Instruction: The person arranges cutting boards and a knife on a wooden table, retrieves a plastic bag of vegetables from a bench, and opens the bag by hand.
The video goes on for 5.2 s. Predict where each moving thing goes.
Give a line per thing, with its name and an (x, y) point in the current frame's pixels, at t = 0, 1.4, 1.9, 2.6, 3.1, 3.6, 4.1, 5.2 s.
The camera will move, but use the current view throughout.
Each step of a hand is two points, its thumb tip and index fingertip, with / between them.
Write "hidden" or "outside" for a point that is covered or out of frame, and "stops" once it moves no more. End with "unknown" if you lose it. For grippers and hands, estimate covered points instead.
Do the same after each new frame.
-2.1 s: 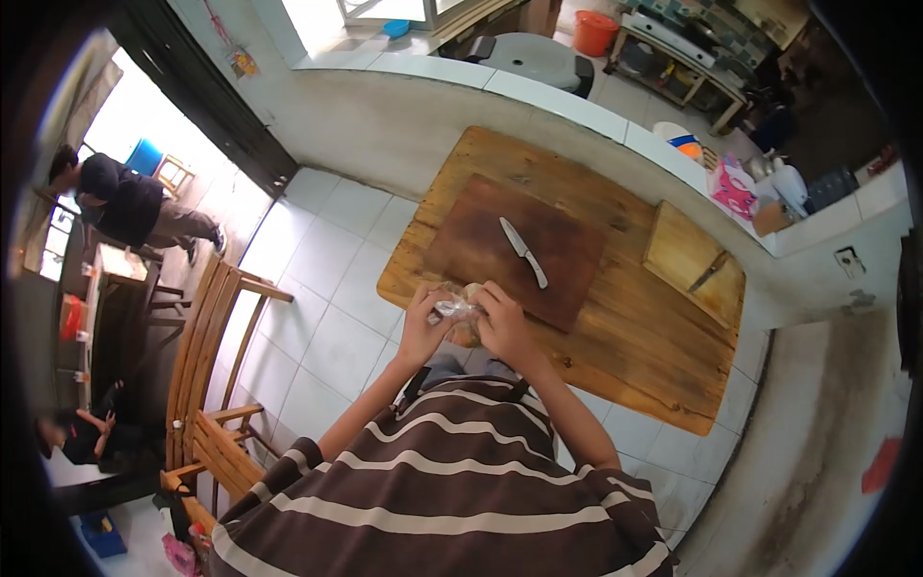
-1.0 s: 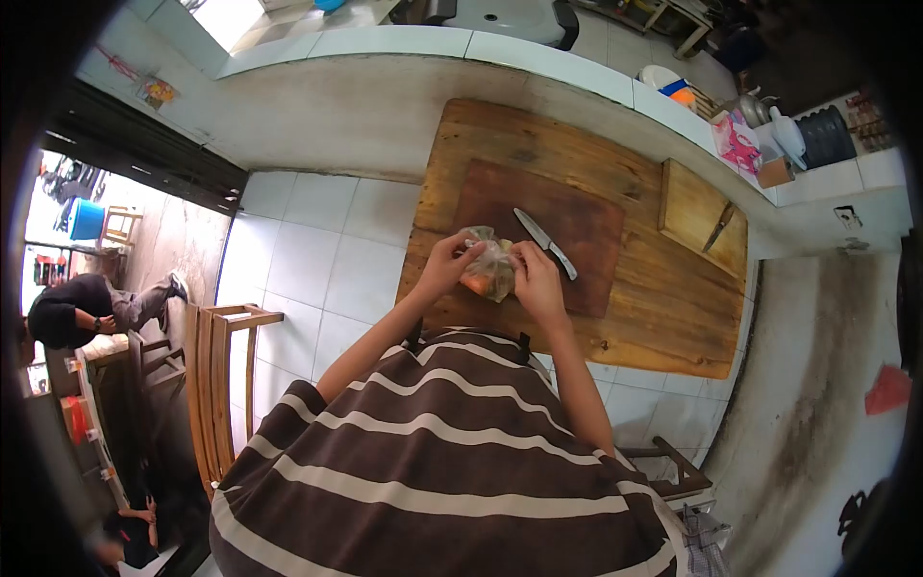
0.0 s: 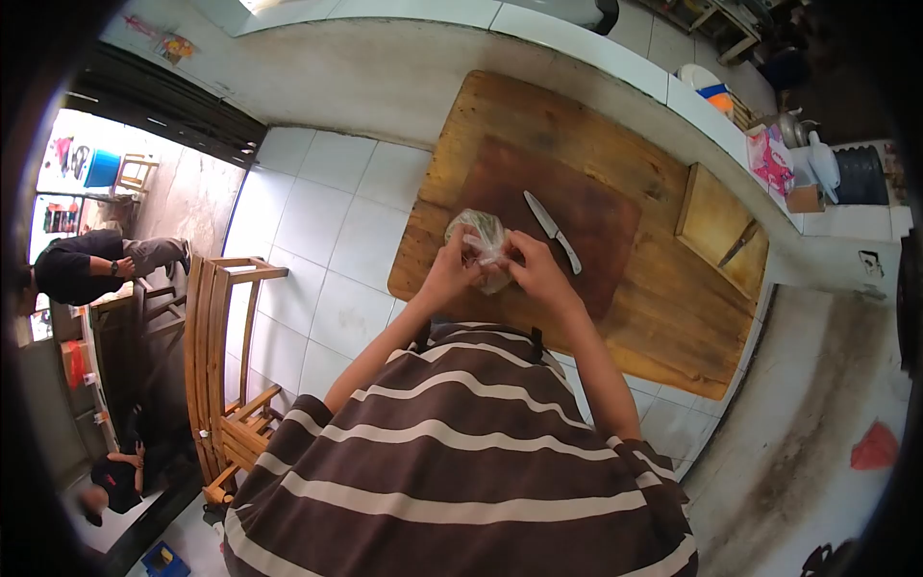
clear plastic bag of vegetables: (482, 251) (496, 248) (505, 242) (503, 241) (503, 241) (504, 240) (507, 243) (510, 234)
left hand: (493, 265)/(474, 234) (477, 218)/(483, 224) (499, 227)/(499, 222) (508, 248)/(509, 241) (512, 245)/(513, 233) (513, 246)/(507, 234) (514, 241)/(507, 234) (503, 227)/(501, 218)
right hand: (501, 263)/(508, 253) (525, 271)/(529, 268) (523, 249)/(521, 237) (536, 253)/(529, 240) (534, 250)/(530, 238) (520, 254)/(528, 246) (527, 248)/(532, 241) (524, 234)/(527, 224)

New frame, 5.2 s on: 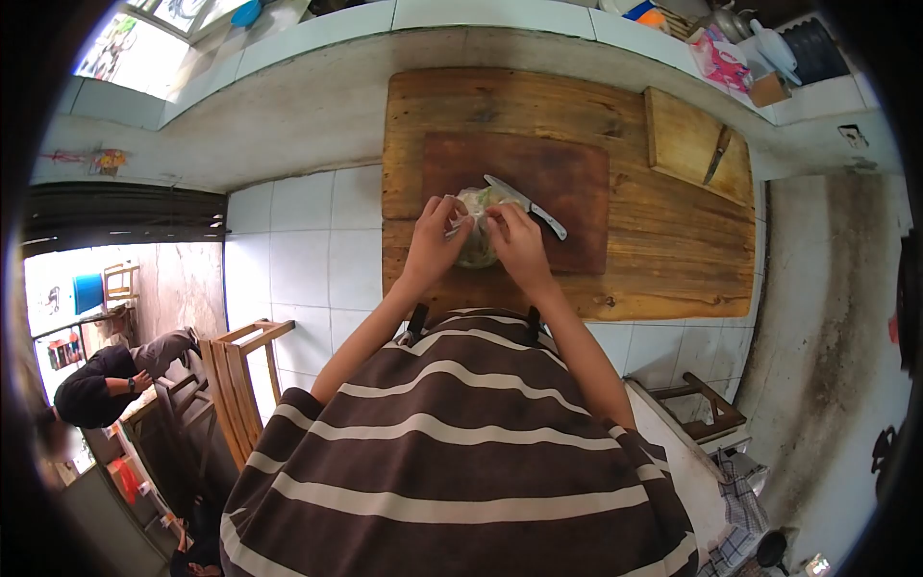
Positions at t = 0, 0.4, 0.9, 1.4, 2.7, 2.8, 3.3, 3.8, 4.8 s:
right hand: (491, 223)/(491, 211) (484, 221)/(484, 211) (480, 227)/(483, 218) (479, 221)/(482, 212) (482, 226)/(485, 217) (482, 226)/(484, 217) (478, 230)/(480, 220) (473, 235)/(475, 221) (476, 235)/(485, 221)

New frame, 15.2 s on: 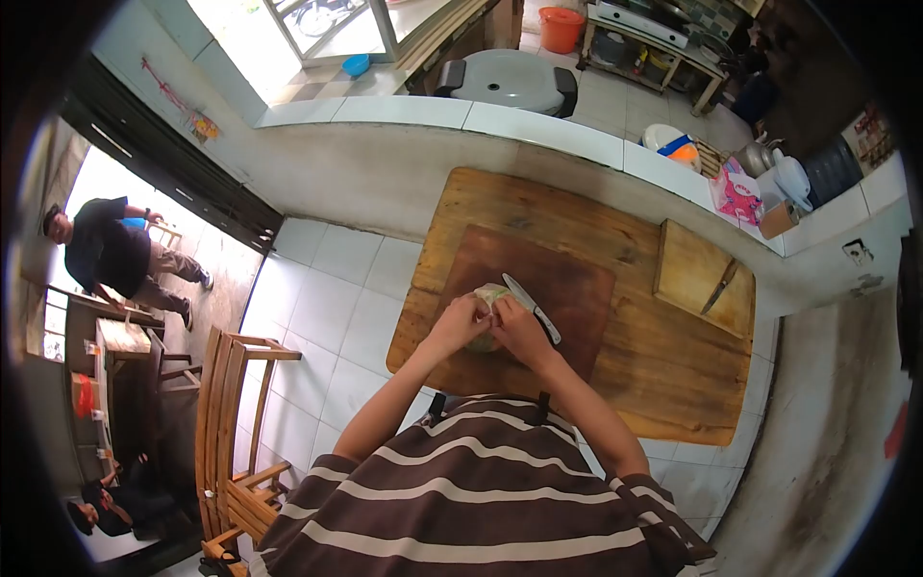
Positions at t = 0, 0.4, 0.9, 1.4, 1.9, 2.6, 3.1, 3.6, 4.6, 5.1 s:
left hand: (488, 321)/(484, 315) (490, 313)/(485, 309) (489, 307)/(485, 305) (492, 310)/(486, 309) (490, 311)/(485, 309) (486, 309)/(481, 309) (482, 309)/(479, 306) (494, 316)/(493, 302) (495, 306)/(486, 281) (473, 272)/(453, 253)
right hand: (494, 322)/(497, 313) (498, 317)/(498, 310) (496, 315)/(500, 308) (499, 311)/(500, 308) (499, 311)/(498, 301) (499, 314)/(499, 307) (506, 310)/(502, 301) (503, 309)/(501, 299) (512, 320)/(515, 314) (511, 327)/(518, 321)

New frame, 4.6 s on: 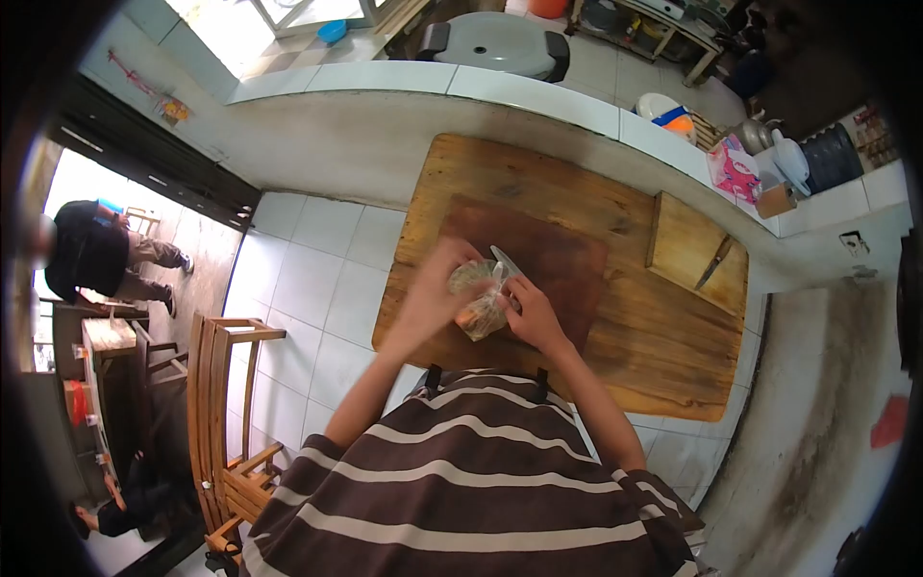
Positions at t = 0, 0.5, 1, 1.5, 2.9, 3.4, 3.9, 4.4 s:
left hand: (487, 288)/(477, 261) (466, 261)/(443, 241) (487, 306)/(488, 293) (484, 300)/(486, 289) (487, 298)/(482, 288) (491, 283)/(481, 288) (495, 290)/(493, 285) (502, 274)/(500, 273)

